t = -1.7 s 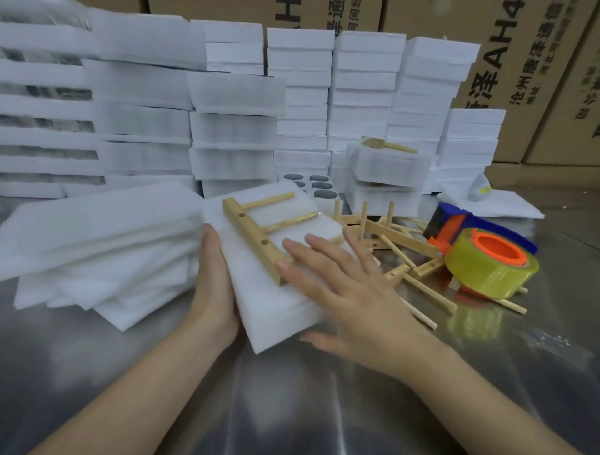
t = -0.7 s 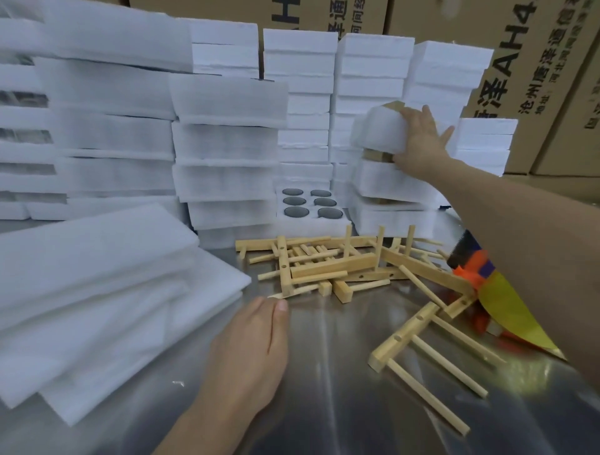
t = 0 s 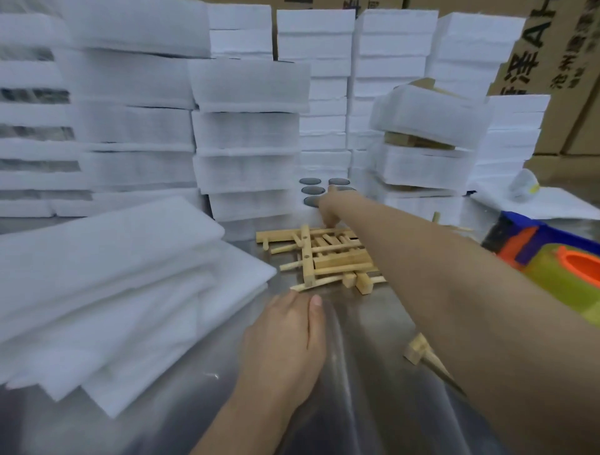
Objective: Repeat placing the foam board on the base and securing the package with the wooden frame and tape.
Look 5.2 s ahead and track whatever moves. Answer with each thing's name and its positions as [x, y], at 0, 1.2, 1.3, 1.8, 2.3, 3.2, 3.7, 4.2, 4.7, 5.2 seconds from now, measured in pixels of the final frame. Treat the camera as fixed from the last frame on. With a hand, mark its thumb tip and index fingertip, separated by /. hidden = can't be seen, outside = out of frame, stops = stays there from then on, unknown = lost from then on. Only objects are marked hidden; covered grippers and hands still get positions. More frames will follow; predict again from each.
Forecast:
taped foam package with wooden frame: [431, 114] [431, 114] [431, 114] [431, 114] [431, 114] [431, 114] [431, 114] [431, 114] [431, 114] [364, 200]
taped foam package with wooden frame: [422, 164] [422, 164] [422, 164] [372, 202] [390, 185] [466, 181] stops
foam tray with six glass cups: [323, 195] [372, 352] [373, 346] [374, 330] [376, 334] [368, 328] stops
left hand: [317, 295]/[319, 314] [289, 276]/[323, 277] [304, 287]/[301, 273] [309, 291]/[287, 261] [311, 294]/[294, 261] [302, 285]/[301, 265] [298, 286]/[297, 267] stops
right hand: [331, 220]/[316, 206] [397, 444]/[364, 388] [375, 399]/[364, 377] [368, 178]/[349, 147] [402, 157]/[420, 157] [471, 194]/[475, 204] [474, 223]/[456, 227] [468, 224]/[477, 222] [368, 144]/[357, 136] [373, 210]/[380, 199]

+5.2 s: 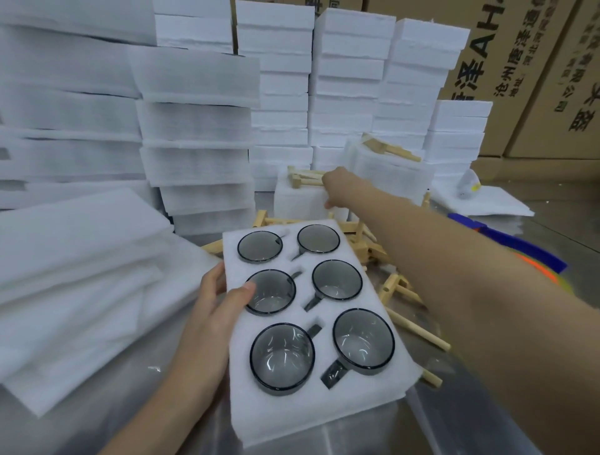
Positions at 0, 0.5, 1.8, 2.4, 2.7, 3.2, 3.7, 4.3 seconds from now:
taped foam package with wooden frame: [309, 194] [335, 264] stops
foam tray with six glass cups: [312, 319] [312, 314] [248, 440] [302, 366] [314, 387] [312, 386] [310, 392] [313, 396]
white foam sheet: [70, 235] [70, 235] [184, 158] [264, 218] [299, 274] [296, 291] [298, 293] [300, 295]
wooden frame with three pegs: [411, 321] [411, 321] [411, 321] [411, 321] [411, 321] [411, 321] [411, 321] [390, 301]
left hand: [248, 278]/[243, 260] [254, 279]/[247, 257] [76, 217]/[118, 192] [156, 245]/[181, 224] [204, 293]/[247, 279] [253, 294]/[254, 276] [262, 303]/[253, 269] [264, 308]/[251, 272]
right hand: [330, 205]/[336, 195] [335, 163]/[324, 146] outside [306, 434]/[291, 341] [368, 251]/[339, 247] [335, 288]/[321, 260] [343, 291]/[318, 273] [368, 312]/[358, 279]

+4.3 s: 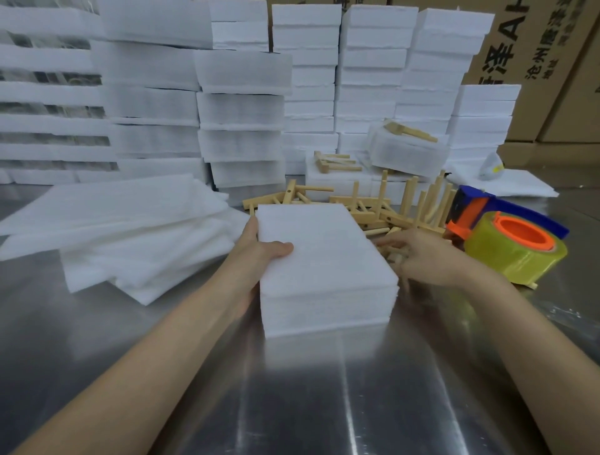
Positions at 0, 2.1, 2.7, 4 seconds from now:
wooden frame with three pegs: [398, 258] [317, 234] stops
blue and orange tape dispenser: [508, 236] [471, 150] [372, 200] [444, 189]
left hand: [292, 246]/[282, 223] [248, 186]/[261, 191] [256, 148]/[322, 191] [180, 162]/[162, 182]
right hand: [377, 262]/[371, 238] [499, 169]/[470, 161] [393, 195]/[394, 162] [470, 190]/[501, 133]

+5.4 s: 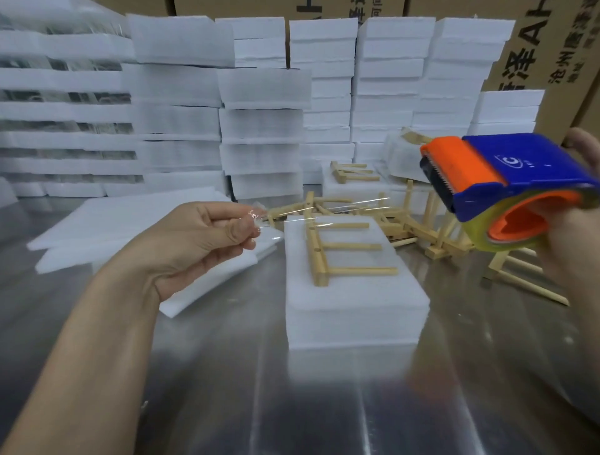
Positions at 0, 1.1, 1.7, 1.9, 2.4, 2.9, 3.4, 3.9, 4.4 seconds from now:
foam tray with six glass cups: [354, 324] [354, 324] [358, 322] [360, 323] [361, 326] [363, 326] [360, 326] [399, 323] [399, 323]
blue and orange tape dispenser: [511, 190] [427, 243] [425, 242] [438, 231] [485, 235] [494, 234] [533, 231] [543, 227] [522, 230]
left hand: [267, 221]/[269, 215] [278, 279]/[279, 283] [311, 239]/[291, 234] [303, 239]/[292, 234] [300, 243]/[299, 238] [304, 240]/[294, 221] [307, 239]/[304, 217] [454, 209]/[438, 223] [440, 241]/[438, 250]
right hand: [547, 156]/[551, 138] [454, 252]/[445, 211] [449, 256]/[441, 210] [466, 242]/[469, 177] [516, 240]/[516, 187] [532, 237]/[531, 185] [562, 228]/[569, 194] [578, 224]/[580, 184] [565, 224]/[557, 175]

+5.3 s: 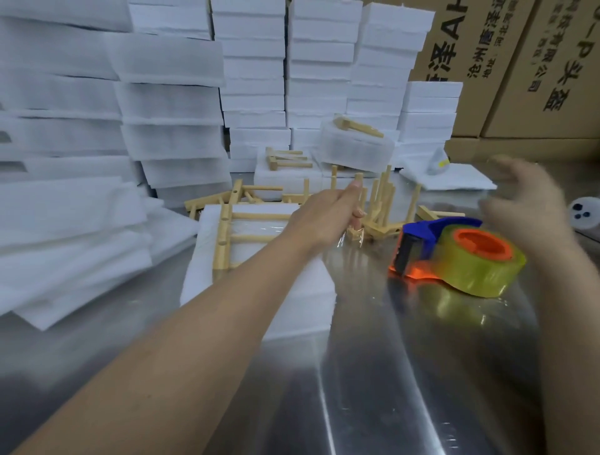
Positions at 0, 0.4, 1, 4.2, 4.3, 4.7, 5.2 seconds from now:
foam tray with six glass cups: [298, 314] [298, 314] [298, 314] hidden [251, 273] [271, 255] [338, 94]
white foam sheet: [244, 249] [244, 249] [244, 249] hidden [241, 197] [250, 186] [338, 55]
wooden frame with three pegs: [242, 237] [242, 237] [242, 237] hidden [221, 179] [236, 169] [339, 43]
left hand: [360, 173]/[367, 220] [353, 168]/[363, 213] [353, 173]/[336, 161] unknown
right hand: [488, 198]/[484, 161] [358, 213]/[369, 181] [336, 258]/[339, 233] unknown

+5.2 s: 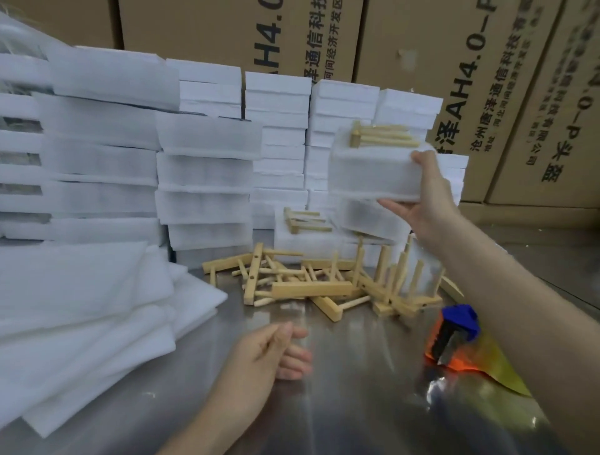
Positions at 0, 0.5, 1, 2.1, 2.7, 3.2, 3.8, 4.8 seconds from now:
foam tray with six glass cups: [375, 178] [294, 218] [295, 214] [315, 224] stops
white foam sheet: [377, 145] [301, 196] [305, 193] [316, 205] stops
wooden frame with three pegs: [380, 137] [295, 189] [312, 191] [314, 196] stops
foam tray with six glass cups: [209, 136] [209, 136] [209, 136] [216, 134] [296, 377] [304, 373] stops
white foam sheet: [61, 284] [61, 284] [61, 284] [61, 284] [61, 284] [3, 279] [236, 227] [321, 322]
left hand: [287, 323]/[304, 332] [285, 323]/[300, 345] [286, 326]/[300, 349] [267, 310]/[288, 316] [234, 303]/[255, 308] [123, 305]/[100, 275] [200, 279]/[212, 258] [234, 317]/[246, 275]
right hand: [409, 152]/[409, 167] [318, 196]/[338, 202] [312, 211]/[296, 189] [246, 151]/[231, 112] outside/[304, 418] [349, 320]/[338, 329] [378, 291]/[351, 297] [373, 294]/[351, 280]

